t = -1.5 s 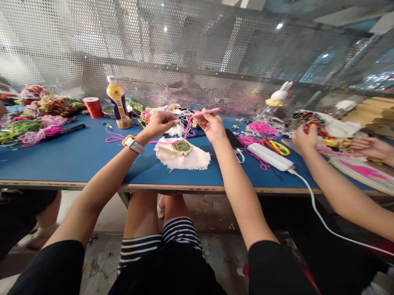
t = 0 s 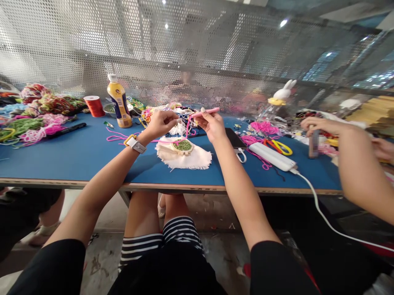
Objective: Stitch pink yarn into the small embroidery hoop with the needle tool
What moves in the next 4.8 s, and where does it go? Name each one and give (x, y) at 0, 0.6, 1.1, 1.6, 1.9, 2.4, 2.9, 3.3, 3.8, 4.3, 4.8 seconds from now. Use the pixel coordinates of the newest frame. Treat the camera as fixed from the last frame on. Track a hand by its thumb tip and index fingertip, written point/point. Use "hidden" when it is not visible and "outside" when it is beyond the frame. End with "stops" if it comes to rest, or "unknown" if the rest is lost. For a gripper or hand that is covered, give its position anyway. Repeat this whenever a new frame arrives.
left hand: (179, 121)/(177, 125) (180, 122)/(177, 126) (180, 122)/(178, 125) (180, 123)/(177, 126) (178, 124)/(181, 125) (180, 122)/(180, 125) (181, 119)/(181, 124) (182, 123)/(181, 127) (182, 126)/(182, 121) (170, 122)/(173, 126) (171, 123)/(173, 128)

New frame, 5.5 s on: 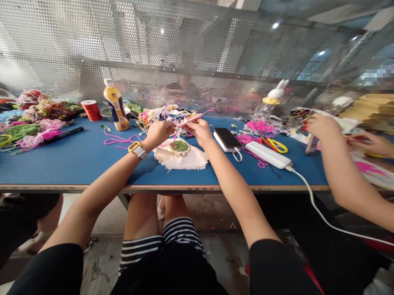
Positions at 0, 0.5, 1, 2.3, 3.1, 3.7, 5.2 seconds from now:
pink punch needle pen: (196, 117) (192, 122) (186, 126) (175, 126) (160, 115) (167, 122) (167, 125)
long pink yarn strand: (175, 134) (172, 133) (175, 138) (192, 123) (194, 135) (182, 129) (195, 115)
left hand: (172, 129)/(175, 129) (167, 126)/(171, 127) (172, 130)/(173, 131) (167, 128)/(168, 129) (159, 124)/(158, 124) (162, 125)/(162, 126) (157, 127)/(157, 131)
right hand: (184, 120)/(186, 120) (206, 108)/(203, 116) (204, 115)/(204, 118) (212, 116)/(209, 118) (231, 112)/(224, 111) (188, 127)/(188, 125) (211, 109)/(211, 108)

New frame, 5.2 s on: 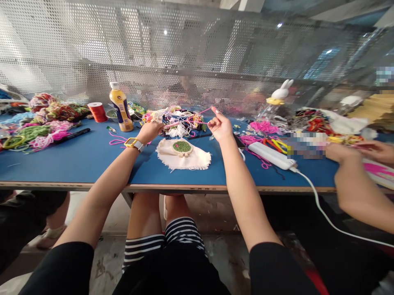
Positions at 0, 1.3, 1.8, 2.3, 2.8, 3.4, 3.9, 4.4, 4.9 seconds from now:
pink punch needle pen: (171, 125) (163, 121) (160, 120) (151, 113) (148, 113) (150, 113) (150, 113) (149, 112) (153, 113)
long pink yarn strand: (198, 116) (214, 114) (216, 115) (211, 124) (206, 122) (206, 109) (208, 119) (205, 121) (214, 125)
left hand: (161, 128)/(161, 132) (157, 123)/(155, 123) (153, 120)/(151, 120) (143, 115)/(142, 115) (139, 113)/(138, 114) (143, 114)/(141, 115) (141, 113)/(140, 114) (138, 112)/(138, 113) (144, 112)/(142, 115)
right hand: (214, 110)/(213, 109) (245, 109)/(243, 110) (254, 109)/(250, 109) (249, 112)/(252, 111) (237, 107)/(220, 122) (270, 102)/(246, 96) (224, 113)/(223, 116) (220, 124)/(220, 126) (243, 119)/(241, 117)

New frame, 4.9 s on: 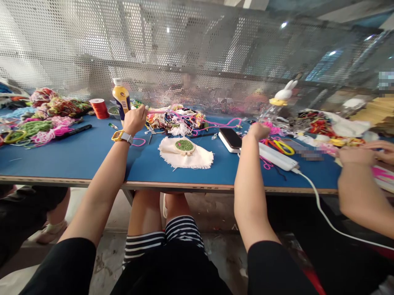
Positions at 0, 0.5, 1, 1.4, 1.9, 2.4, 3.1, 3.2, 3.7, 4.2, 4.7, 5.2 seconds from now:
pink punch needle pen: (155, 111) (165, 116) (165, 117) (165, 118) (161, 116) (157, 111) (183, 124) (186, 129) (193, 128) (203, 117) (183, 123) (169, 119)
long pink yarn strand: (217, 125) (186, 124) (191, 125) (192, 125) (205, 115) (210, 131) (199, 141) (198, 140) (156, 122) (148, 119) (193, 140) (194, 133)
left hand: (146, 109)/(145, 113) (161, 113)/(158, 117) (160, 115)/(157, 118) (159, 116)/(157, 118) (155, 114)/(154, 119) (150, 110)/(149, 114) (161, 118)/(158, 123) (154, 116)/(152, 120) (108, 101)/(114, 104) (85, 100)/(84, 102) (179, 114)/(179, 119) (161, 106)/(161, 117)
right hand: (246, 119)/(244, 117) (186, 127)/(186, 127) (195, 123)/(193, 128) (198, 124)/(197, 127) (229, 113)/(226, 114) unknown

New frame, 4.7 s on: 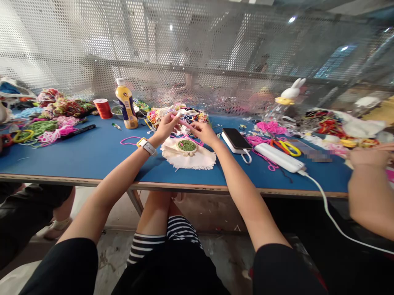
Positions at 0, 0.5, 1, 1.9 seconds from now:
pink punch needle pen: (185, 124) (171, 119) (163, 114) (161, 113)
long pink yarn strand: (196, 141) (197, 134) (212, 139) (179, 134)
left hand: (182, 114)/(182, 119) (164, 106)/(164, 117) (158, 102)/(160, 113) (160, 115)/(157, 116)
right hand: (186, 129)/(188, 131) (201, 126)/(205, 131) (225, 118)/(226, 120) (191, 129)/(194, 136)

